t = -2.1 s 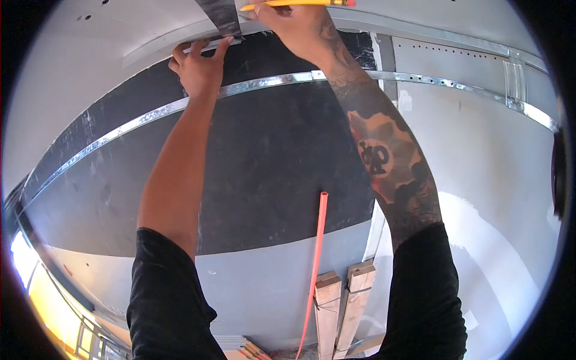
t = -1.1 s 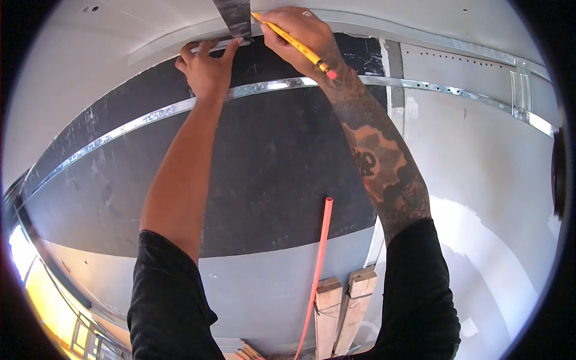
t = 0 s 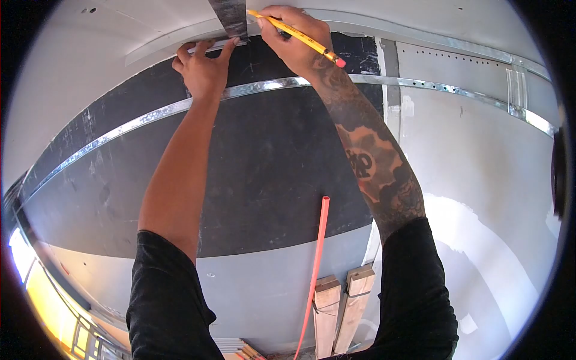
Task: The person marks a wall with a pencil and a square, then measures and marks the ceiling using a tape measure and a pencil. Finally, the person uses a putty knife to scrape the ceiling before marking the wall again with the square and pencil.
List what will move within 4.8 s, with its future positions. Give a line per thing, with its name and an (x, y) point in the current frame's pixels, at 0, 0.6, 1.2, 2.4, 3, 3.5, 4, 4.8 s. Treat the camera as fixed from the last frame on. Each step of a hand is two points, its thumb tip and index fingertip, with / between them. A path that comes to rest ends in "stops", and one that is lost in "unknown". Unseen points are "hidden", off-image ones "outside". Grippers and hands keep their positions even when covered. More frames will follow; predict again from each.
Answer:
yellow pencil: (297, 36) (292, 41) (306, 38) (302, 71) outside outside outside outside
metal try square: (231, 22) (232, 22) (230, 22) (229, 28) (271, 315) outside outside outside
left hand: (237, 45)/(212, 43) (237, 45)/(212, 43) (237, 46)/(212, 43) (235, 49)/(210, 41) (224, 295)/(214, 283) outside/(247, 357) outside outside
right hand: (259, 30)/(262, 15) (259, 30)/(263, 17) (260, 29)/(264, 16) (282, 32)/(268, 43) outside/(298, 353) outside outside outside

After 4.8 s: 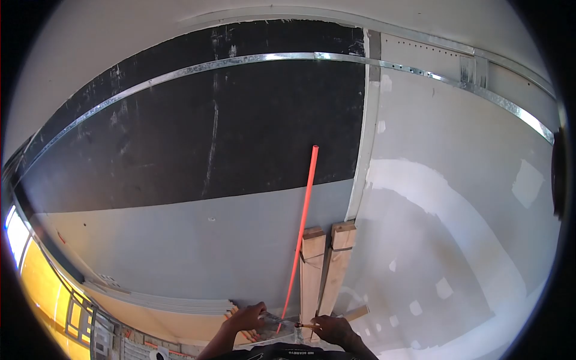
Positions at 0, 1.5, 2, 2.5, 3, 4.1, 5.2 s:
yellow pencil: (309, 326) (309, 326) (305, 329) (284, 329) (279, 332) (291, 335) (296, 327)
metal try square: (279, 321) (278, 318) (278, 320) (261, 321) (264, 319) (274, 328) (280, 333)
left hand: (264, 321)/(263, 310) (265, 319)/(263, 308) (266, 319)/(264, 309) (248, 320)/(247, 311) (246, 319)/(245, 313) (269, 324)/(258, 318) (269, 321)/(257, 317)
right hand: (312, 330)/(314, 322) (312, 331)/(313, 323) (308, 333)/(310, 327) (291, 332)/(293, 327) (289, 338)/(290, 333) (298, 338)/(300, 331) (293, 333)/(298, 323)

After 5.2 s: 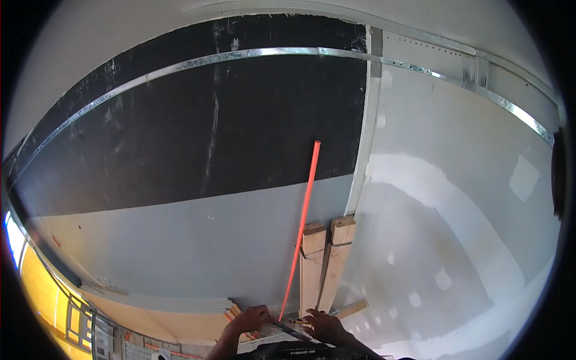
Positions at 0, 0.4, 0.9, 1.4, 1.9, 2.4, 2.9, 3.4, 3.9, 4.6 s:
yellow pencil: (304, 324) (307, 324) (315, 313) hidden hidden hidden hidden (303, 329) hidden hidden
metal try square: (288, 331) (286, 319) (287, 318) (280, 304) (265, 302) (261, 303) (246, 323) (270, 289) (278, 310) (277, 319)
left hand: (276, 320)/(264, 316) (273, 308)/(266, 311) (275, 310)/(268, 310) (267, 305)/(268, 301) (247, 299)/(253, 299) (250, 306)/(257, 305) (251, 321)/(259, 306) (256, 308)/(262, 297) (262, 323)/(265, 316) (265, 330)/(265, 322)
right hand: (302, 330)/(305, 320) (302, 326)/(308, 318) (310, 322)/(314, 313) (317, 332)/(321, 330) (306, 330)/(312, 326) (305, 338)/(311, 332) (298, 345)/(300, 343) (301, 341)/(306, 337) (302, 356)/(300, 347) (294, 340)/(294, 337)

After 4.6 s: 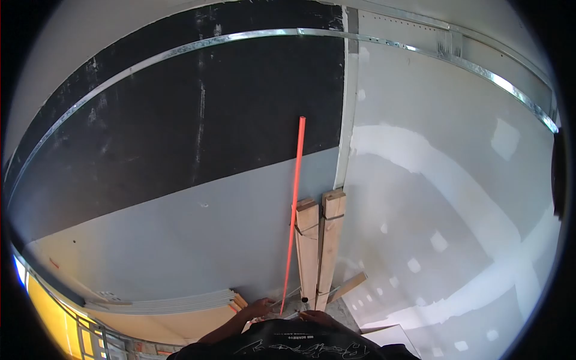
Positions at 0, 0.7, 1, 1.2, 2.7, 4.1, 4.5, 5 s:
yellow pencil: hidden hidden (271, 319) (261, 327) (214, 318) outside (165, 353) (118, 307)
metal try square: (284, 298) hidden hidden hidden hidden outside hidden hidden
yellow and black tape measure: hidden (294, 317) (271, 325) (263, 333) (221, 324) outside (171, 356) (101, 307)
left hand: (275, 311)/(273, 303) (268, 315)/(268, 305) (263, 331)/(262, 321) (257, 338)/(255, 329) (238, 352)/(241, 349) outside (170, 358)/(171, 348) (121, 318)/(98, 281)
right hand: (305, 316)/(304, 314) (292, 325)/(287, 323) (273, 332)/(270, 322) (264, 339)/(260, 330) (213, 318)/(219, 324) outside outside/(163, 346) (115, 316)/(100, 291)

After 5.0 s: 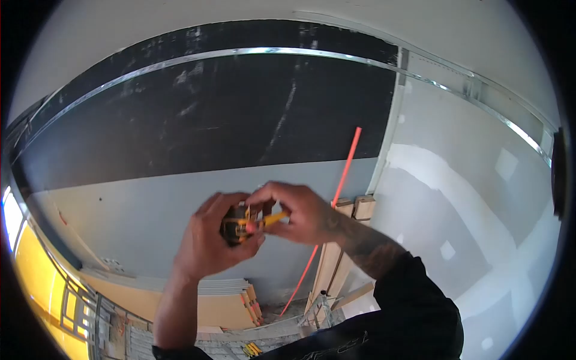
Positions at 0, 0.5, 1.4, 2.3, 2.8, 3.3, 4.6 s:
yellow pencil: (272, 219) (365, 134) (401, 76) (396, 68) (382, 45) (373, 40) (374, 40)
yellow and black tape measure: (236, 226) (341, 141) (312, 65) (312, 58) (297, 24) (295, 18) (297, 17)
left hand: (259, 237)/(247, 197) (354, 150)/(343, 127) (324, 68)/(316, 67) (320, 69)/(316, 58) (309, 27)/(296, 21) (312, 14)/(289, 19) (317, 14)/(291, 20)
right hand: (257, 232)/(252, 204) (350, 146)/(355, 133) (392, 71)/(391, 76) (387, 59)/(384, 62) (368, 35)/(366, 36) (362, 28)/(359, 28) (361, 26)/(359, 27)

